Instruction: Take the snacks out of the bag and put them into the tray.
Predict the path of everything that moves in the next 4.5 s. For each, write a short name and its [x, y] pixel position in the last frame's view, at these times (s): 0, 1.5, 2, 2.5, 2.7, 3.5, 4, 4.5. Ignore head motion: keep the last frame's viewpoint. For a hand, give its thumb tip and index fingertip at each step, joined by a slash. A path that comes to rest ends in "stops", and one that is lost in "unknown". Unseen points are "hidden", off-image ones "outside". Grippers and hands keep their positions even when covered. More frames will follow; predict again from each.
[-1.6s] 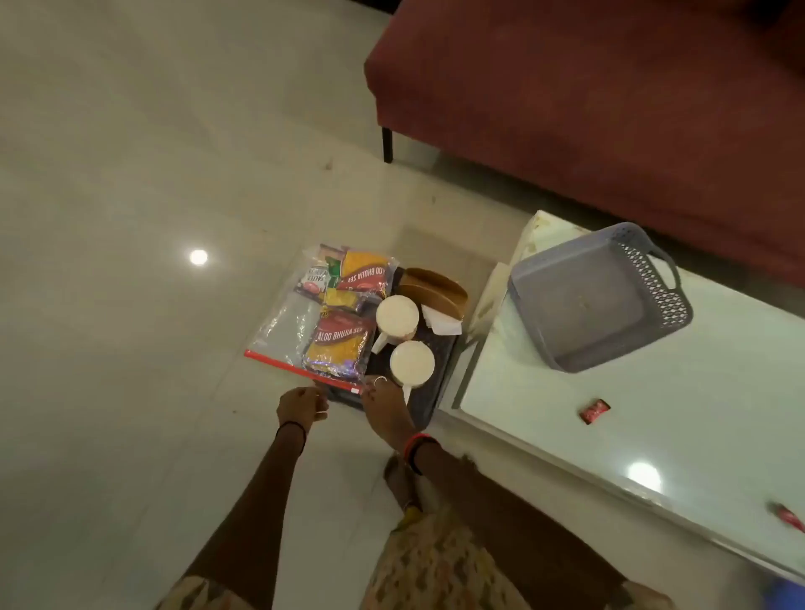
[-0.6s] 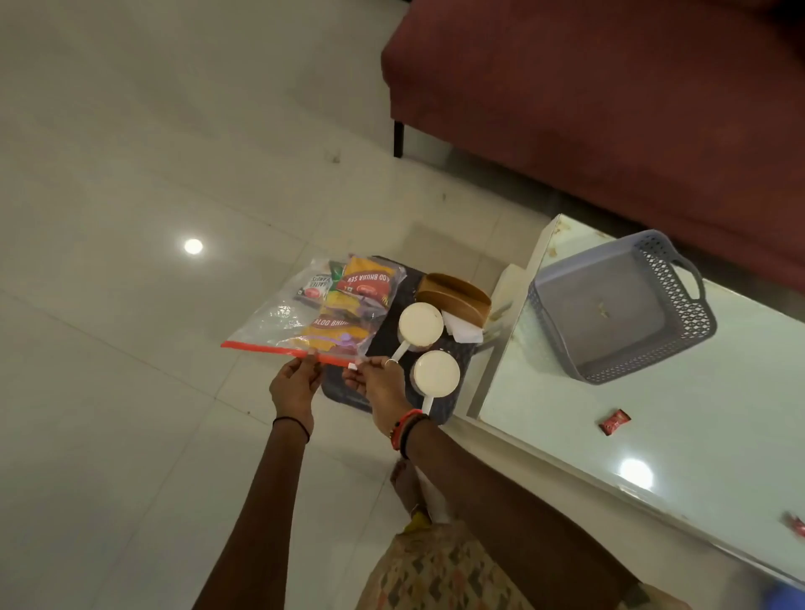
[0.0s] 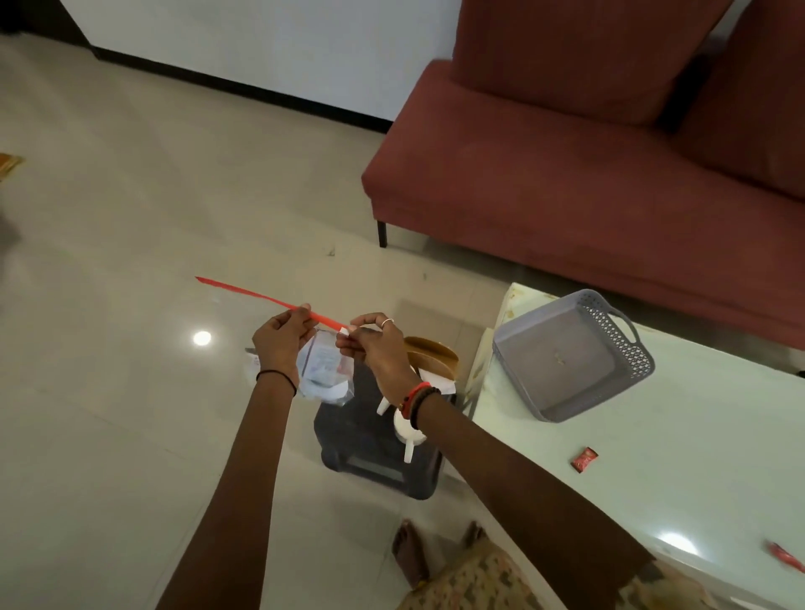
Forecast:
clear zip bag with red seal: [308, 352] [725, 380] [746, 422] [765, 400] [780, 397] [759, 393] [666, 432] [629, 366]
red and yellow snack packet: hidden hidden hidden hidden hidden hidden [658, 428] [601, 362]
left hand: [308, 307]/[307, 312] outside/[793, 332] outside/[803, 381] [747, 400]/[720, 391] [725, 407]/[696, 399] [788, 358]/[775, 361] [703, 372]/[689, 369] [635, 306]/[625, 304]
right hand: [353, 328]/[353, 322] outside/[787, 339] outside outside outside outside [697, 413]/[663, 397] [653, 358]/[636, 346]

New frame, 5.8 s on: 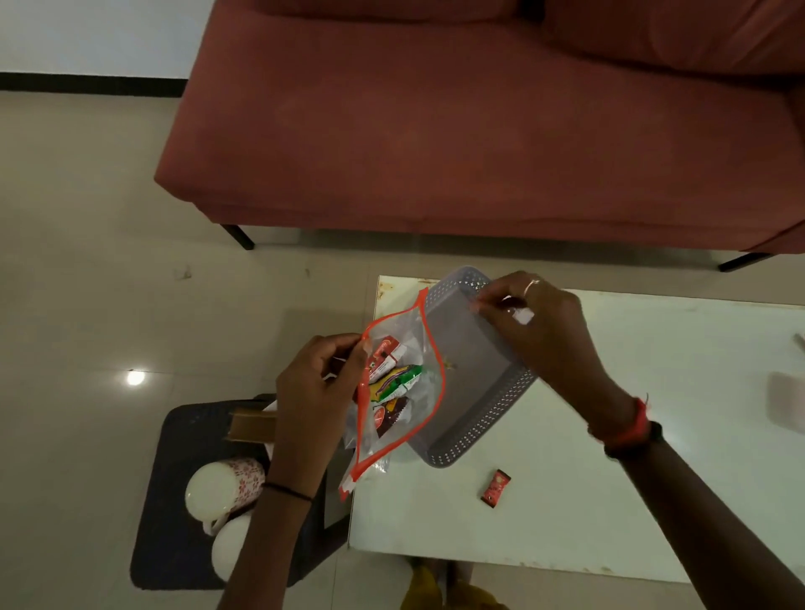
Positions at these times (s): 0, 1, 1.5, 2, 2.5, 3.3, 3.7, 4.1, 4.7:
clear zip bag with red seal: [396, 390] [426, 449] [377, 426] [369, 390] [345, 358] [347, 353] [355, 385] [402, 422] [371, 436]
red and yellow snack packet: [518, 313] [536, 331] stops
red and yellow snack packet: [381, 357] [381, 393] [381, 413] [517, 243] [489, 290] stops
green snack packet: [396, 384] [425, 450] [401, 419] [375, 387] [351, 348] [356, 345] [362, 363] [365, 372] [369, 386]
black and white snack packet: [389, 414] hidden hidden [370, 418] [348, 375] [353, 372] [360, 396] [391, 440] hidden
left hand: [364, 347]/[361, 338] [394, 374]/[392, 361] [360, 351]/[362, 344] [336, 335]/[337, 326] [306, 319]/[307, 311] [307, 325]/[307, 314] [334, 329]/[335, 323] [379, 360]/[379, 344] [342, 356]/[340, 342]
right hand: [477, 296]/[473, 292] [406, 392]/[405, 390] [417, 389]/[392, 371] [546, 247]/[546, 231] [505, 277]/[504, 281] [499, 259]/[500, 253] [365, 344]/[354, 338] [384, 386]/[386, 388] [377, 395]/[368, 371]

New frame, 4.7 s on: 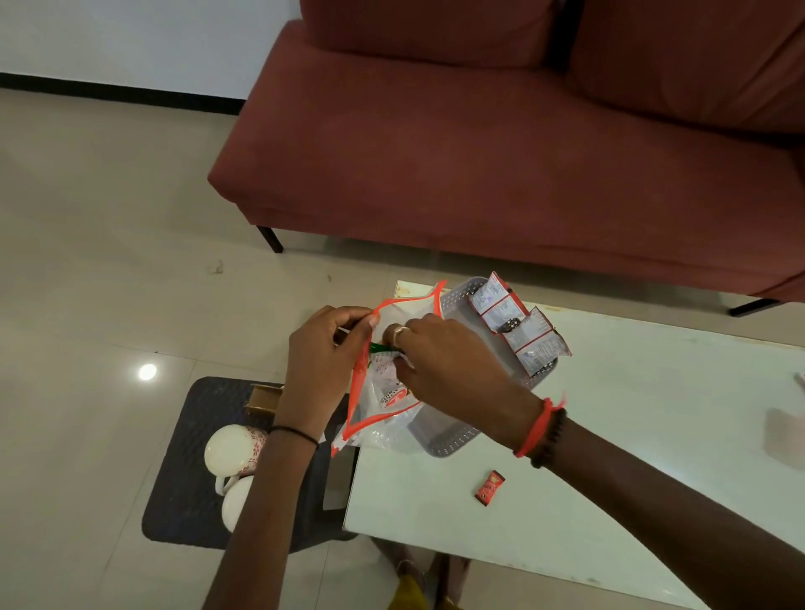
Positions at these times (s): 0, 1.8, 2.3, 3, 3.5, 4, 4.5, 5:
clear zip bag with red seal: [384, 384] [406, 363] [467, 394] [411, 405] [385, 369] [373, 351] [371, 353] [407, 379]
green snack packet: [384, 352] hidden [518, 351] stops
black and white snack packet: hidden [406, 380] [407, 379] [409, 378] [520, 240] [482, 310] [478, 312] [486, 315]
left hand: [368, 311]/[365, 304] [388, 326]/[385, 321] [435, 339]/[433, 329] [380, 332]/[380, 327] [356, 319]/[356, 317] [342, 314]/[346, 312] [340, 323]/[343, 321] [383, 335]/[390, 327]
right hand: [393, 350]/[386, 333] [425, 335]/[415, 342] unknown

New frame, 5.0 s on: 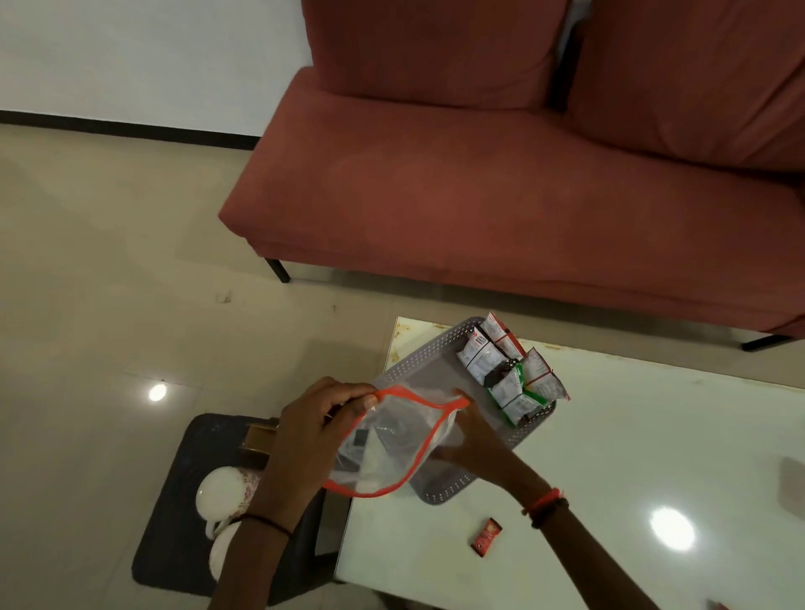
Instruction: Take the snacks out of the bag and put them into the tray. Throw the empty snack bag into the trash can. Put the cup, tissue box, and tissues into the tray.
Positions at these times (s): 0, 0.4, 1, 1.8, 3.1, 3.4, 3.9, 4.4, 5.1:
clear zip bag with red seal: [392, 438] [428, 451] [516, 580] outside outside outside outside outside hidden
left hand: [366, 396]/[374, 387] [374, 485]/[384, 474] [487, 588]/[470, 508] outside outside outside outside outside outside
right hand: [424, 457]/[433, 408] [501, 435]/[490, 433] [562, 520]/[527, 507] outside outside outside outside outside outside

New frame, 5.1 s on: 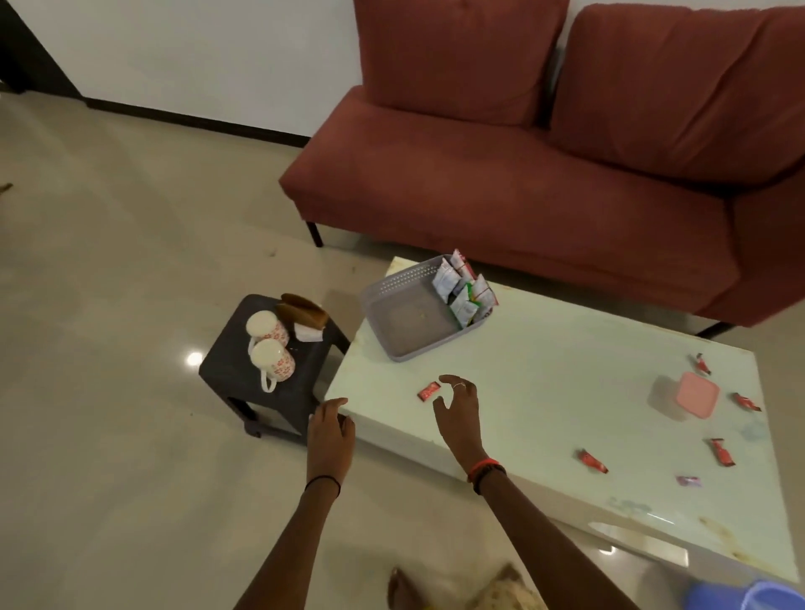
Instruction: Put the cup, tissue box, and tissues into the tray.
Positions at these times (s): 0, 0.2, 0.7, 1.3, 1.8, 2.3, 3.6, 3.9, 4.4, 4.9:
white floral mug: [265, 328] [265, 328] [265, 328] [266, 331] [272, 335] [271, 332] [402, 289] [412, 292] [427, 292] [425, 283]
white floral mug: [272, 358] [272, 358] [272, 358] [273, 360] [270, 364] [275, 370] [441, 310] stops
left hand: [346, 418]/[347, 402] [312, 407]/[311, 394] [262, 352]/[255, 344] [272, 328]/[241, 312] [275, 334]/[256, 312] [273, 329]/[255, 305] [408, 291]/[403, 265] [417, 295]/[413, 269] [428, 297]/[431, 270] [417, 283]/[412, 262]
right hand: [442, 402]/[439, 385] [400, 389]/[396, 371] [328, 351]/[336, 339] [254, 357]/[284, 343] [242, 362]/[279, 342] [252, 369]/[285, 345] [421, 300]/[454, 308] [425, 307]/[454, 310] [428, 309]/[452, 309] [428, 309]/[457, 303]

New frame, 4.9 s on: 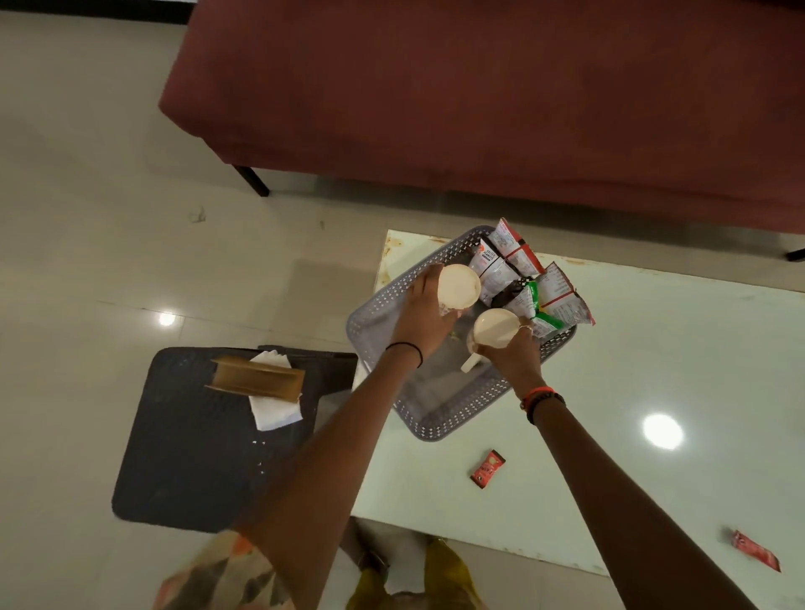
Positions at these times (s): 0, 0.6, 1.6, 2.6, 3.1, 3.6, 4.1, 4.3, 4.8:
brown wooden tissue holder: [257, 379] [266, 383] [291, 361] [424, 367] [425, 361] [416, 348] [410, 357] stops
white paper tissues: [274, 405] [274, 405] [274, 405] [274, 405] [274, 405] [274, 405] [268, 388] [271, 388] [283, 376]
left hand: [451, 311]/[434, 268] [219, 408]/[235, 345] [252, 358]/[274, 330] [400, 347]/[424, 332] [399, 345]/[425, 328] [283, 367]/[278, 348] [267, 397]/[255, 407] [259, 399]/[258, 402] [273, 385]/[267, 370]
right hand: [475, 349]/[519, 322] [285, 409]/[304, 351] [298, 381]/[311, 348] [440, 395]/[445, 381] [437, 386]/[442, 369] [371, 377]/[382, 367] [275, 398]/[301, 378] [278, 397]/[301, 380] [287, 386]/[302, 381]

